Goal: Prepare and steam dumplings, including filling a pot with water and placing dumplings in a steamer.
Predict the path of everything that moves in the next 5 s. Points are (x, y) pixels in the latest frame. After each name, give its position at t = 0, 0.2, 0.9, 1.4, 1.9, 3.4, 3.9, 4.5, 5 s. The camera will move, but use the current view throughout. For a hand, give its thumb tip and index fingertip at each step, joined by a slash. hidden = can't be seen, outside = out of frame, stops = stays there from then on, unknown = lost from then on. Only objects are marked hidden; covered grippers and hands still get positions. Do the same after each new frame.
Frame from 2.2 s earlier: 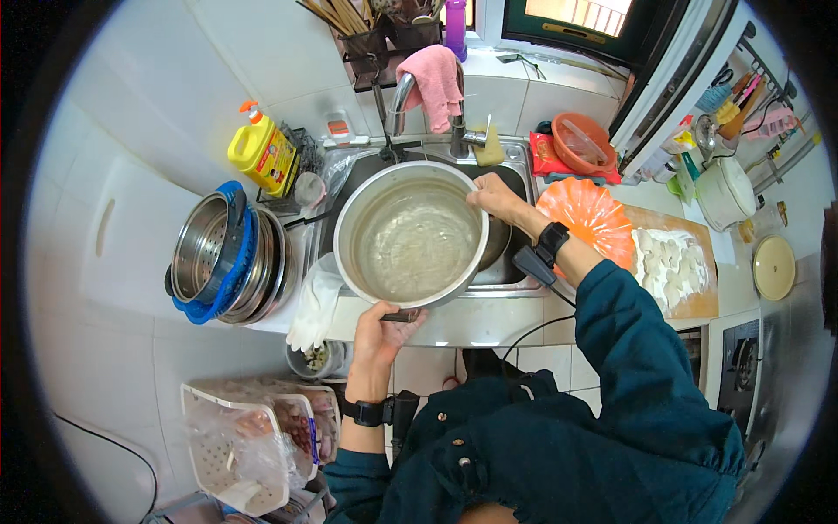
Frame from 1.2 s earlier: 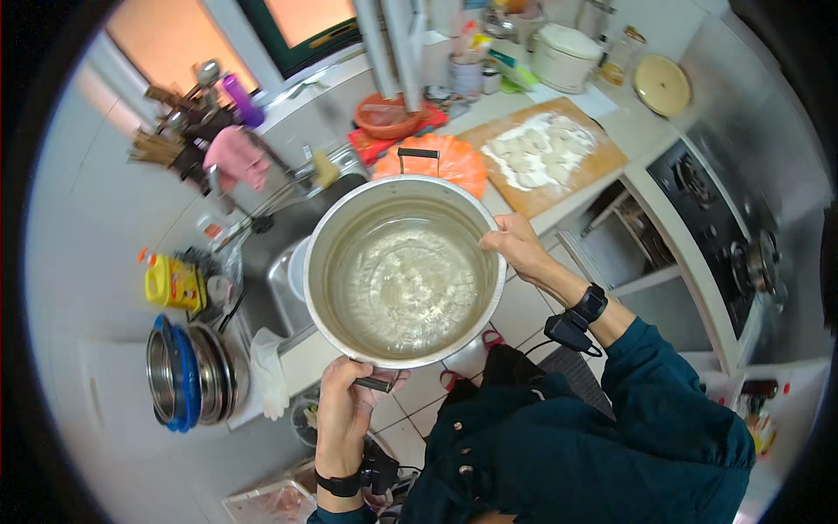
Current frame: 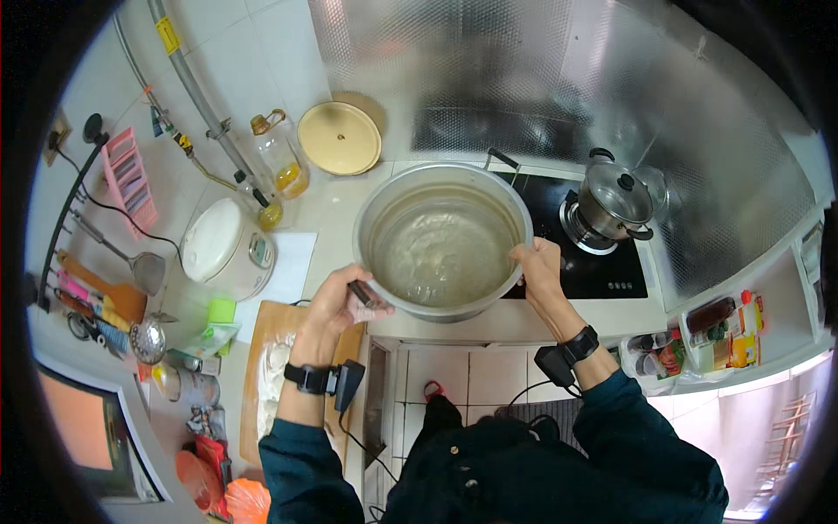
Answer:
large aluminum pot: (443, 242) (446, 210) (462, 178) stops
left hand: (368, 270)/(378, 277) (374, 226)/(382, 231) (399, 177)/(402, 183) (398, 170)/(400, 177) (354, 183)/(372, 206) (481, 511)/(485, 509) (480, 498)/(486, 498) stops
right hand: (515, 251)/(517, 258) (510, 226)/(512, 230) (512, 198)/(512, 204) (508, 199)/(507, 204) (529, 235)/(526, 257) (485, 324)/(484, 333) (512, 266)/(498, 264) (516, 270)/(503, 267) (511, 286)/(500, 282)

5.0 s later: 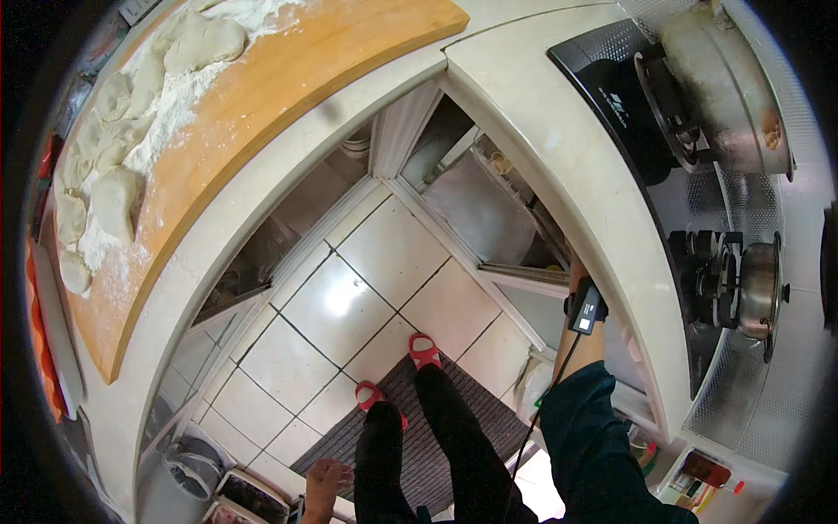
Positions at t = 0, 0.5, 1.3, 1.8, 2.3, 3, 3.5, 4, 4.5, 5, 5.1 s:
steel steamer basket with black handles: (545, 209) (537, 203) (530, 211) (526, 215) (503, 233) (461, 271) (461, 268) (458, 271) (384, 368) outside outside
domed aluminum lid with black knob: hidden hidden hidden hidden hidden hidden hidden hidden (532, 214) (558, 502) (728, 520)
left hand: (340, 469)/(341, 466) (435, 357)/(427, 349) (539, 237)/(539, 238) (529, 241)/(526, 241) (468, 299)/(462, 287) (450, 326)/(447, 322) (456, 325)/(450, 321) (447, 332)/(439, 326) (360, 434)/(350, 431) outside outside
right hand: (591, 241)/(589, 224) (548, 229)/(552, 216) (555, 253)/(563, 236) (562, 235)/(575, 216) (537, 252)/(557, 222) (552, 253)/(558, 239) (554, 185)/(568, 176) (568, 199)/(580, 186) (517, 276)/(517, 271) outside outside

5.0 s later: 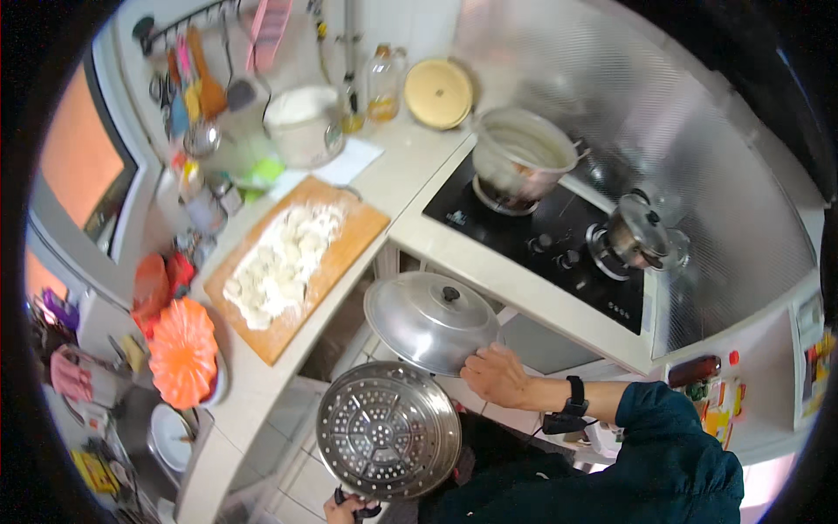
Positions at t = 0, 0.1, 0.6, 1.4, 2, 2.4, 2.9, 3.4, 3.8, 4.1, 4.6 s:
steel steamer basket with black handles: (388, 431) (381, 433) (354, 345) (386, 243) (411, 230) (369, 245) (309, 277) (165, 434) (160, 499) (147, 473) (137, 445)
domed aluminum lid with black knob: (431, 321) (450, 285) (561, 121) (533, 130) stops
orange scalloped plastic plate: (183, 352) (183, 352) (183, 352) (183, 352) (183, 352) (183, 352) (183, 352) (183, 352) (191, 353) (192, 354) (201, 301)
left hand: (362, 501)/(356, 492) (354, 506)/(350, 490) (343, 474)/(330, 462) (377, 385)/(361, 374) (415, 351)/(407, 353) (382, 380)/(369, 377) (300, 402)/(293, 396) outside outside outside outside
right hand: (473, 374)/(475, 374) (497, 352)/(500, 352) (568, 155)/(566, 153) (555, 169)/(550, 168) (545, 168)/(547, 166) (467, 174)/(462, 168) (379, 174)/(377, 181) (216, 310)/(230, 319) (217, 330)/(229, 332) (221, 334)/(232, 335) (246, 274)/(251, 280)

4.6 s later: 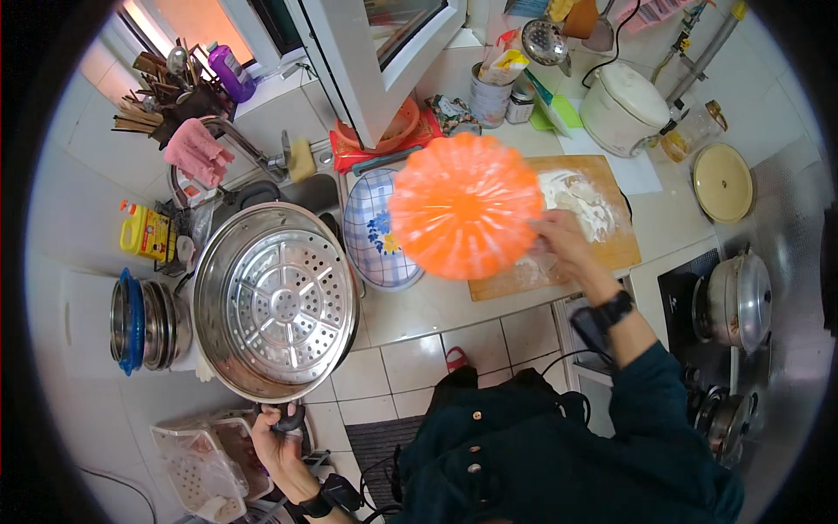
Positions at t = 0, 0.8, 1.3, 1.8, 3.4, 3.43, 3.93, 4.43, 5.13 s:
steel steamer basket with black handles: (276, 303) (385, 227) (382, 218) (382, 218) (377, 218) (377, 218) (377, 218) (377, 218) (385, 222)
orange scalloped plastic plate: (466, 206) (621, 249) (643, 252) (658, 247) (654, 209) (655, 209) (652, 201) stops
left hand: (276, 416)/(266, 407) (320, 314)/(322, 301) (310, 288)/(314, 281) (305, 276)/(315, 273) (325, 337)/(331, 333) (324, 337)/(329, 333) (287, 330)/(293, 326) (261, 333)/(269, 328) (309, 275)/(314, 276)
right hand: (530, 221)/(525, 225) (666, 293)/(658, 296) (680, 300)/(673, 300) (692, 299)/(685, 297) (673, 243)/(668, 248) (674, 243)/(669, 249) (612, 215)/(609, 220) (496, 209)/(490, 212) (374, 198)/(373, 194)

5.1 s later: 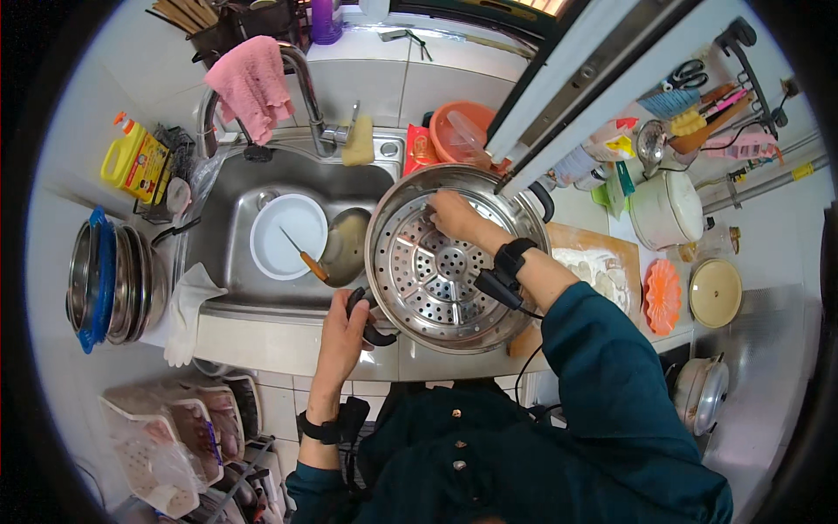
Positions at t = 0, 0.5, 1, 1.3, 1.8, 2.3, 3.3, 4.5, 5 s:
steel steamer basket with black handles: (454, 259) (454, 257) (455, 258) (454, 258) (455, 258) (459, 258) (459, 254) (198, 330) (127, 276)
left hand: (364, 302)/(364, 300) (367, 302)/(366, 300) (367, 302)/(365, 299) (367, 302)/(365, 297) (368, 302)/(367, 298) (371, 301)/(370, 297) (378, 288)/(382, 293) (201, 436)/(210, 466) (188, 400)/(182, 452)
right hand: (435, 221)/(432, 214) (427, 215)/(426, 206) (427, 215)/(431, 209) (428, 210)/(431, 206) (428, 202)/(432, 203) (443, 204)/(446, 201) (360, 239)/(340, 230) (462, 281)/(448, 228) (289, 99)/(256, 97)

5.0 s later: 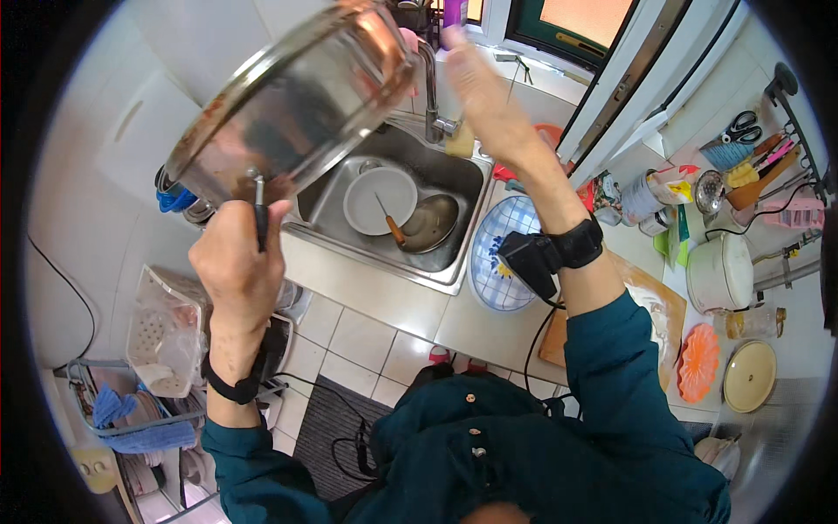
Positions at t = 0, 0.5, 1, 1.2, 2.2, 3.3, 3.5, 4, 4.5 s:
steel steamer basket with black handles: (295, 111) (315, 98) (467, 267) (495, 265) (524, 250) stops
crumpled printed plastic packet: hidden hidden (611, 197) (611, 197) (611, 197) (600, 193) (597, 198) (587, 213) (592, 220)
left hand: (287, 203)/(254, 231) (227, 257)/(208, 265) (281, 284)/(289, 297) (367, 255)/(371, 273) (412, 235)/(426, 247) (300, 279)/(313, 285) (269, 317)/(282, 321) (284, 344)/(295, 348) (297, 332)/(308, 338)
right hand: (445, 52)/(420, 53) (528, 97)/(508, 75) (572, 284)/(558, 273) (579, 280)/(558, 295) (603, 267)/(601, 263) (599, 205)/(599, 198) (595, 194)/(597, 191) (590, 205)/(591, 203) (593, 219)/(593, 215)

